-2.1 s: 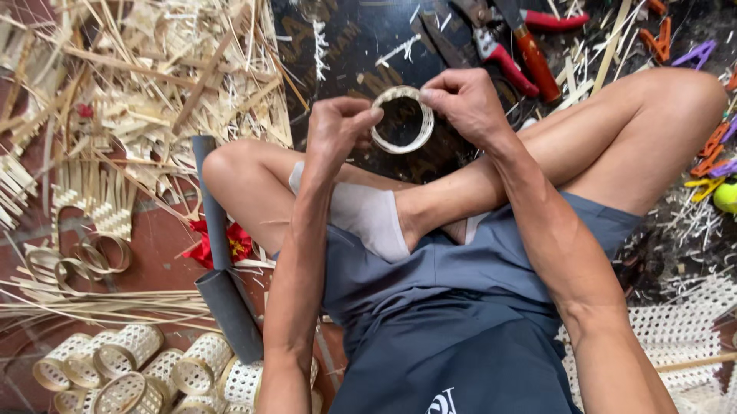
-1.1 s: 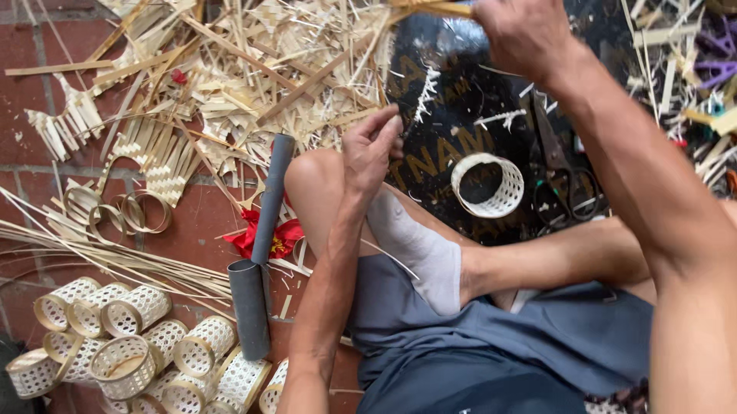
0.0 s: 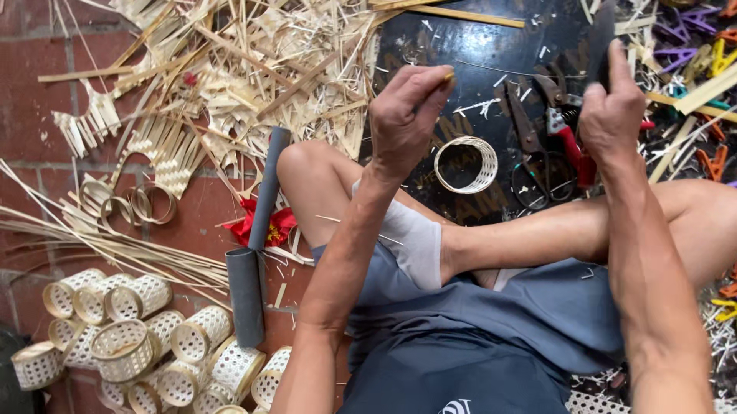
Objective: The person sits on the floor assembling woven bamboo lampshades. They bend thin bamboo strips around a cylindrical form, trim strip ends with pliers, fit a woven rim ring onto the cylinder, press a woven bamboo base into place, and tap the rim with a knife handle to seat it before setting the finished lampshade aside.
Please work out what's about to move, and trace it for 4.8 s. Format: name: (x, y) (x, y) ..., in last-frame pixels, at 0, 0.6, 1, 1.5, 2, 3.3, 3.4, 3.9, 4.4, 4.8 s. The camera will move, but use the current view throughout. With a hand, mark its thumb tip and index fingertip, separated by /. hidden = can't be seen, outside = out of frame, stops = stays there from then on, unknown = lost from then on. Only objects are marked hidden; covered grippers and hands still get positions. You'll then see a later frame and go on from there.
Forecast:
woven bamboo cylinder lampshade: (465, 164) (465, 164) (465, 164) (465, 164) (465, 164) (466, 150) (470, 130) stops
thin bamboo strip: (447, 76) (458, 102) (450, 100) (439, 99) hidden (401, 46) (412, 26) (436, 74) (400, 76) (459, 130)
knife with red-brown wooden handle: (601, 58) (479, 136) (475, 136) (460, 140) (450, 109) (518, 152) (559, 127) (624, 58) (623, 93) (623, 93)
thin split bamboo strip: hidden hidden hidden hidden hidden hidden hidden (481, 33) (428, 32) (428, 32)
left hand: (446, 83)/(447, 66) (455, 105)/(454, 88) (456, 103)/(458, 83) (438, 93)/(439, 77) (437, 109)/(440, 94) (318, 10)/(331, 14) outside (423, 21)/(425, 32) (354, 21)/(363, 21) (397, 103)/(410, 96)
right hand: (582, 81)/(604, 40) (490, 136)/(467, 101) (486, 138)/(469, 103) (463, 132)/(449, 88) (461, 152)/(463, 96) (487, 106)/(489, 66) (536, 81)/(549, 44) (618, 75)/(632, 62) (484, 150)/(491, 151) (503, 150)/(493, 131)

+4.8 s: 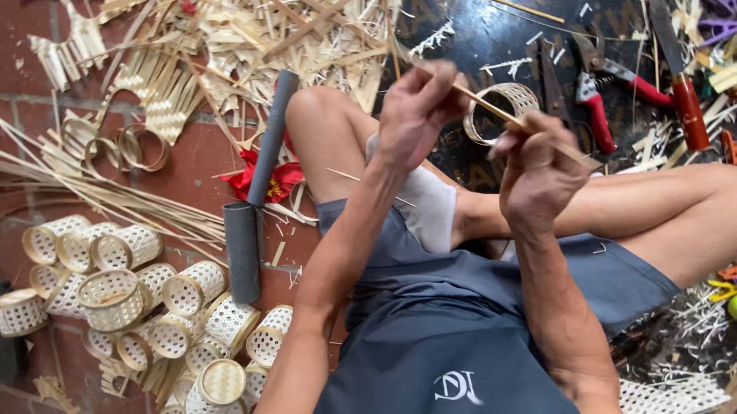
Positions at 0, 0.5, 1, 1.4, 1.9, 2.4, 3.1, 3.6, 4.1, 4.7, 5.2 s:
thin bamboo strip: (495, 110) (563, 140) (550, 201) (580, 207) (583, 247) (509, 219) (507, 197) (515, 212) (523, 226) (389, 211) (417, 158)
long narrow grey pipe: (272, 137) (272, 130) (418, 110) (468, 127) (469, 138) (508, 155) (504, 152) (523, 175) (566, 207) (388, 182) (258, 129)
left hand: (428, 72)/(442, 66) (285, 133)/(262, 113) (394, 135)/(409, 101) (434, 140)/(464, 148) (439, 151)/(465, 161) (452, 185)/(476, 194) (455, 172)/(494, 179) (501, 206)/(522, 157) (500, 226)/(508, 230) (367, 193)/(383, 197) (254, 112)/(248, 130)
right hand: (545, 137)/(534, 116) (630, 185)/(621, 161) (608, 250)/(602, 226) (685, 264)/(644, 237) (669, 331)/(643, 286) (671, 163)/(648, 167) (615, 230)/(595, 227) (529, 205)/(539, 190) (543, 246)/(566, 178) (398, 202)/(402, 170) (391, 187)/(415, 184)

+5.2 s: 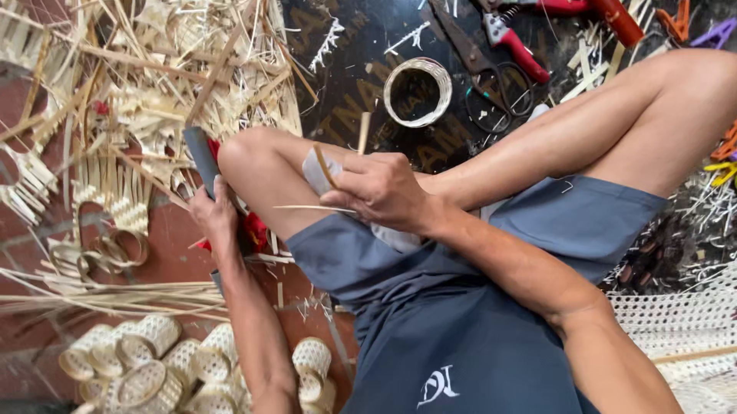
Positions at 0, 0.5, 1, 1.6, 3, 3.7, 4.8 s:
thin bamboo strip: (340, 161) (414, 189) (427, 171) (385, 209) (401, 278) (372, 210) (378, 219)
small dark pliers: hidden hidden (662, 252) (493, 239) (510, 279) (483, 233) (475, 249)
left hand: (199, 170)/(202, 188) (375, 209)/(379, 200) (453, 209)/(460, 197) (447, 230)/(446, 223) (346, 206)/(372, 198) (438, 226)/(438, 214) (444, 246)/(433, 242)
right hand: (325, 199)/(349, 187) (481, 212)/(485, 198) (643, 255)/(661, 247) (496, 260)/(486, 209) (512, 291)/(491, 258) (489, 248)/(487, 205) (484, 270)/(474, 237)

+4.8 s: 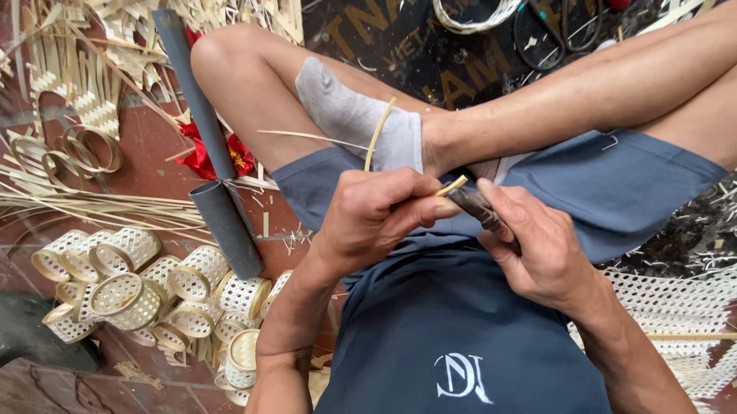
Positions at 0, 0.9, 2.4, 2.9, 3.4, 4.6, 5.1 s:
woven bamboo cylinder lampshade: (477, 10) (477, 10) outside outside outside (484, 14) outside
thin bamboo strip: (374, 161) (392, 114) outside outside outside (528, 8) outside
left hand: (449, 205)/(435, 198) (254, 136)/(294, 130) (452, 48)/(461, 35) (458, 26)/(457, 27) (446, 50)/(446, 41) (469, 86)/(465, 67) (431, 92)/(443, 66)
right hand: (486, 237)/(484, 198) (691, 205)/(722, 204) (502, 52)/(501, 40) (502, 57)/(503, 45) (489, 42)/(492, 38) (567, 10)/(556, 12) (512, 40)/outside

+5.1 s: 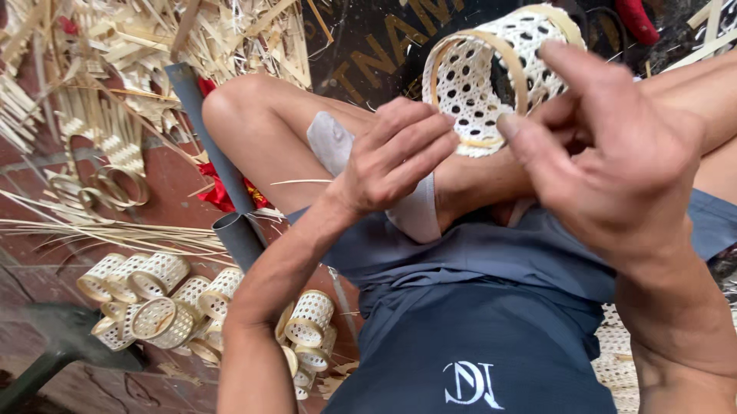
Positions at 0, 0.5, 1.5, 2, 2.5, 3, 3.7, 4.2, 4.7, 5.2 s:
woven bamboo cylinder lampshade: (497, 78) (457, 159) (443, 185) (438, 147) (444, 173) (471, 152) (464, 47) (468, 53) (463, 62) (480, 22)
thin bamboo strip: (484, 41) (485, 194) (447, 235) hidden hidden hidden hidden hidden hidden hidden
left hand: (439, 151)/(450, 130) (425, 225)/(430, 219) (414, 260)/(417, 247) (416, 204)/(422, 186) (428, 156)/(422, 134) (450, 215)/(461, 198) (428, 37)/(422, 21) (437, 46)/(433, 33) (419, 61)/(409, 34) (433, 37)/(432, 14)
right hand: (521, 116)/(555, 57) (517, 154)/(535, 106) (483, 240)/(466, 228) (448, 197)/(443, 180) (464, 149)/(465, 127) (532, 116)/(520, 106) outside unknown

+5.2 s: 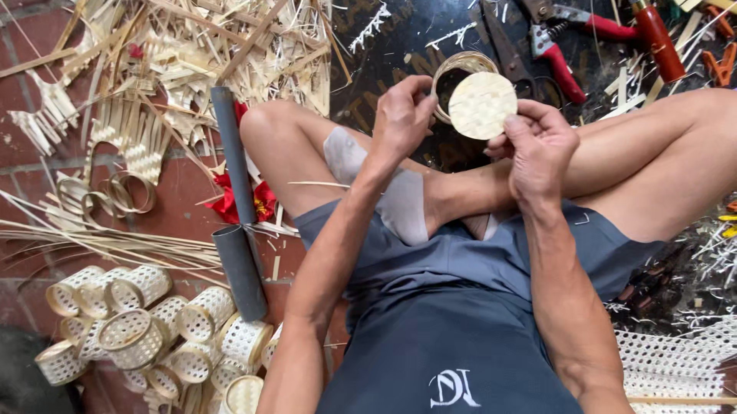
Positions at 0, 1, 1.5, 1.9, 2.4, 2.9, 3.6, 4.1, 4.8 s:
woven bamboo cylinder lampshade: (464, 85) (472, 87) (474, 83) (474, 89) (475, 89) (478, 108) (459, 96) stops
long narrow grey pipe: (234, 155) (234, 155) (234, 155) (234, 155) (234, 155) (234, 155) (234, 155) (233, 154) (437, 125)
round woven bamboo base: (483, 105) (472, 88) (474, 83) (475, 87) (475, 90) (478, 105) (459, 95) stops
left hand: (430, 91)/(430, 77) (452, 107)/(439, 74) (459, 102)/(445, 65) (461, 99)/(449, 70) (452, 84)/(446, 71) (455, 103)/(447, 96) (414, 97)/(399, 99) (244, 147)/(226, 147) (427, 154)/(445, 122)
right hand: (512, 114)/(515, 104) (494, 87)/(501, 90) (489, 78)/(495, 66) (475, 94)/(493, 73) (492, 68)/(490, 59) (498, 106)/(500, 95) (495, 38)/(492, 29) unknown

